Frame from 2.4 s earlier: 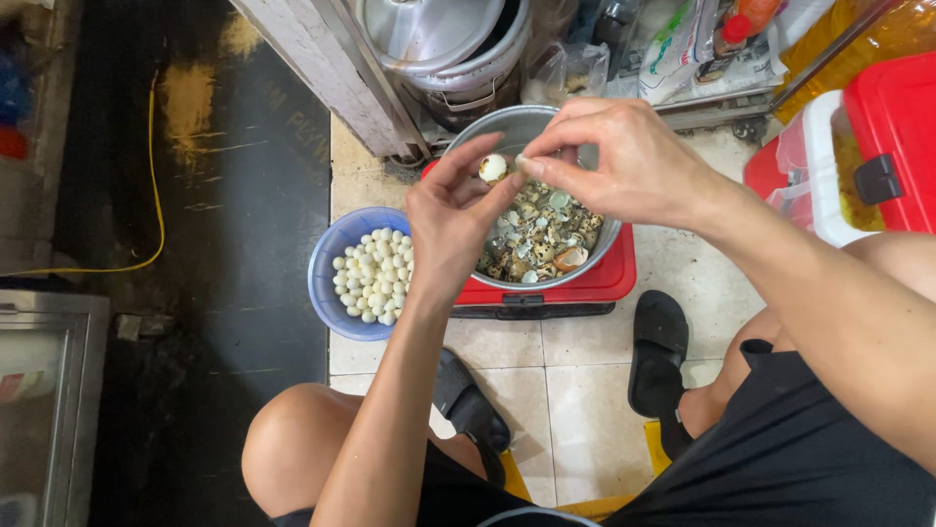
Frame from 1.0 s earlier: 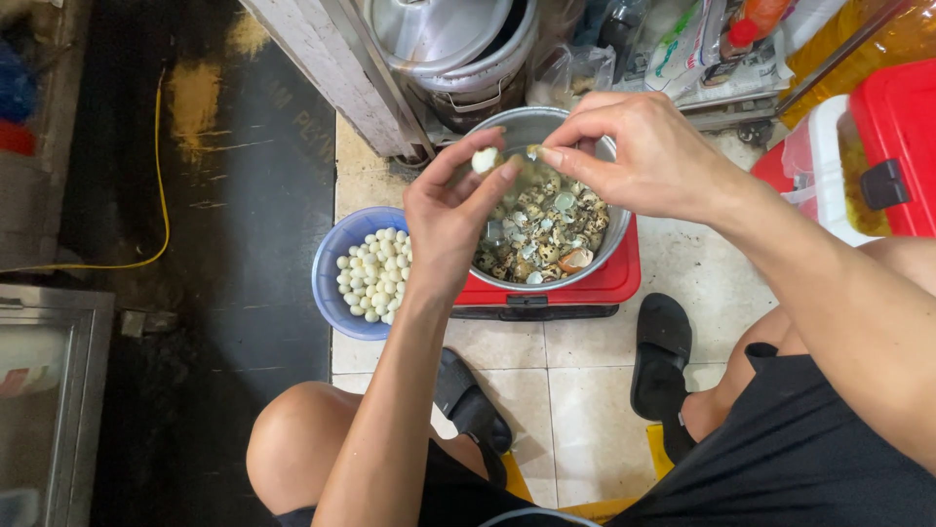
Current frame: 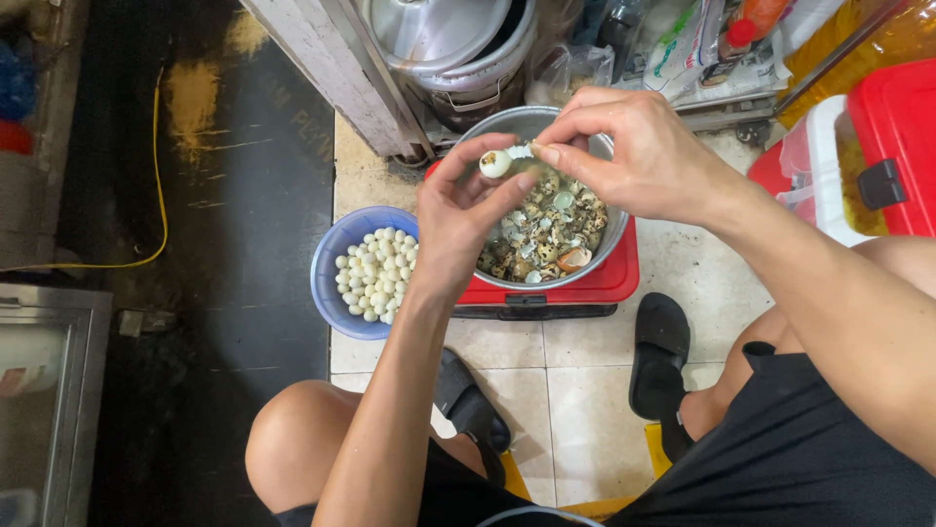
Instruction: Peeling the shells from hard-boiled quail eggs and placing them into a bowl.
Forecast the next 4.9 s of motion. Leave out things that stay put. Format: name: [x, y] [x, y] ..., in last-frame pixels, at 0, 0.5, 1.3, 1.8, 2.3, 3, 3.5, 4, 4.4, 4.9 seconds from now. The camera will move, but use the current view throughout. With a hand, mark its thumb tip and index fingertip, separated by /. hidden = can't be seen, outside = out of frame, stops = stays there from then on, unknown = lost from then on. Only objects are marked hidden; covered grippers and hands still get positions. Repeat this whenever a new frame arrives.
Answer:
quail egg: [494, 164] [487, 165] [511, 174] [484, 158] [482, 165] hidden hidden hidden hidden hidden
quail egg: hidden hidden hidden hidden hidden hidden hidden hidden [526, 180] [551, 175]
left hand: [519, 179]/[510, 137] [513, 170]/[500, 141] [530, 182]/[513, 156] [498, 171]/[490, 137] [489, 169]/[493, 145] [438, 155]/[444, 132] [421, 198]/[427, 179] [333, 247]/[339, 250] [480, 161]/[473, 149] [531, 163]/[552, 153]
right hand: [550, 154]/[545, 143] [550, 163]/[544, 150] [543, 180]/[541, 167] [561, 161]/[554, 151] [612, 92]/[583, 95] [668, 53]/[630, 63] [554, 152]/[572, 147] [525, 211]/[516, 196] [529, 198]/[525, 180] [567, 171]/[565, 155]

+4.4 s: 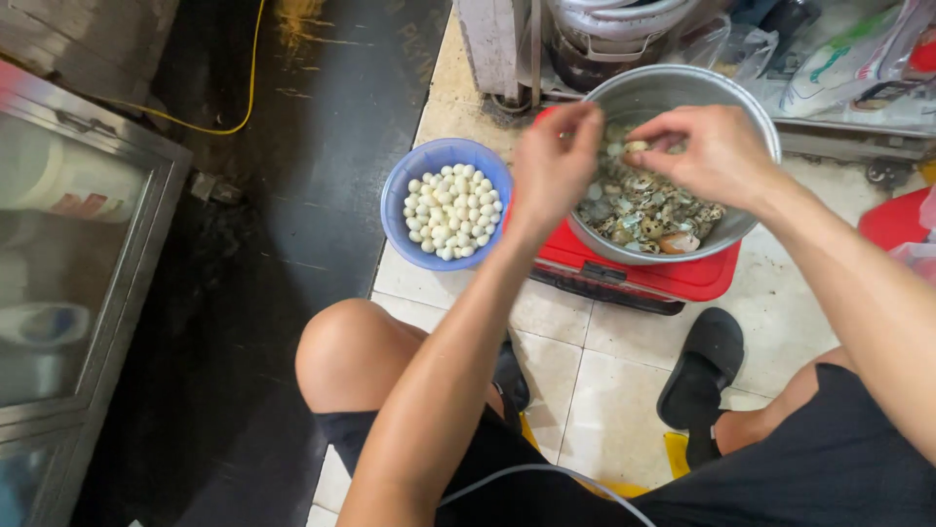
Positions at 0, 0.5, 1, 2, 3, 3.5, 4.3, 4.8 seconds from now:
quail egg: [636, 146] [679, 142] [678, 135] [679, 138] [671, 132] [671, 134] [646, 137] [657, 135]
left hand: [596, 114]/[588, 101] [662, 125]/[683, 120] [671, 113]/[675, 125] [659, 127]/[669, 120] [659, 137]/[664, 94] [663, 146]/[664, 113] [661, 140]/[670, 112] [673, 149]/[662, 115]
right hand: [634, 166]/[634, 147] [704, 140]/[705, 123] [724, 144]/[714, 125] [715, 151]/[709, 135] [712, 148]/[704, 134] [717, 153]/[710, 141] [723, 131]/[721, 123] [695, 151]/[697, 132]

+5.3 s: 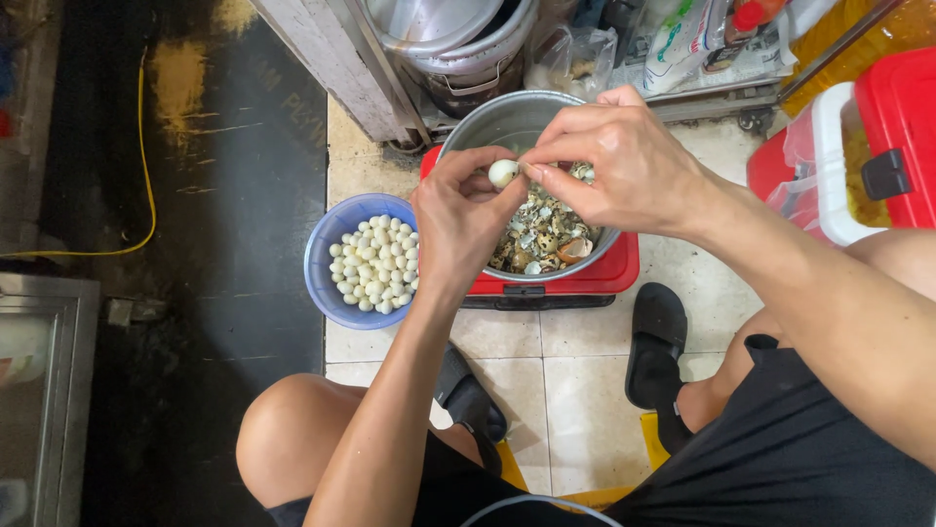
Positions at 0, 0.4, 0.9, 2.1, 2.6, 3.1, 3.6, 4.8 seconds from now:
quail egg: [503, 173] [506, 174] [510, 177] [493, 164] [477, 158] [472, 170] hidden hidden
left hand: [527, 175]/[507, 158] [529, 178]/[512, 153] [533, 182]/[518, 158] [516, 170]/[501, 138] [481, 162]/[480, 135] [453, 157]/[477, 143] [377, 231]/[381, 228] [486, 147]/[484, 137]
right hand: [540, 180]/[534, 169] [540, 179]/[534, 165] [546, 183]/[537, 173] [537, 151]/[533, 136] [550, 128]/[552, 128] [581, 80]/[569, 91] [533, 197]/[524, 190] [499, 205]/[490, 178]

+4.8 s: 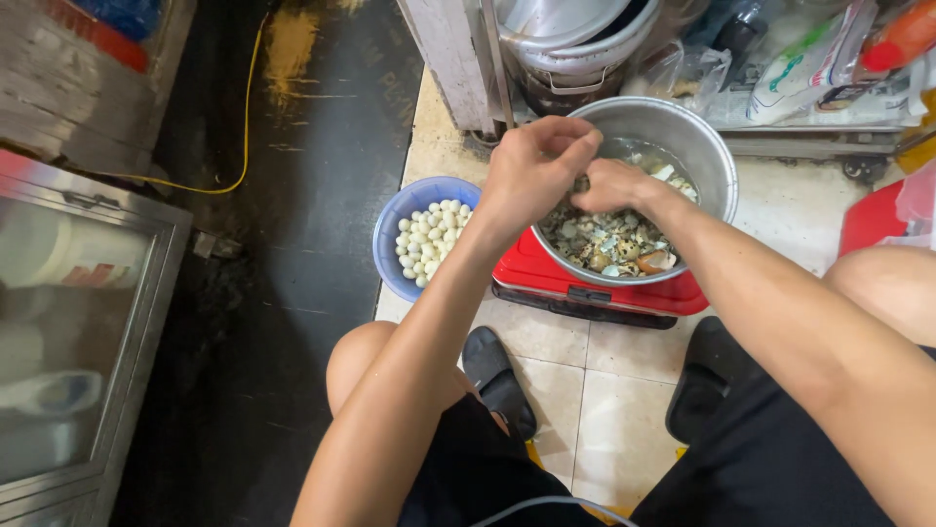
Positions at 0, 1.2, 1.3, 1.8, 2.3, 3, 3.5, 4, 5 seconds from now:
left hand: [593, 140]/[589, 131] [567, 130]/[563, 125] [571, 132]/[566, 127] [683, 228]/[667, 246] [803, 295]/[816, 302] [646, 130]/[668, 126] [649, 126]/[651, 157] [645, 134]/[664, 131] [646, 135]/[662, 122]
right hand: [574, 205]/[569, 177] [562, 171]/[563, 170] [564, 176]/[577, 171] [713, 251]/[717, 247] [832, 321]/[830, 295] [712, 139]/[703, 122] [707, 155]/[699, 141] stops

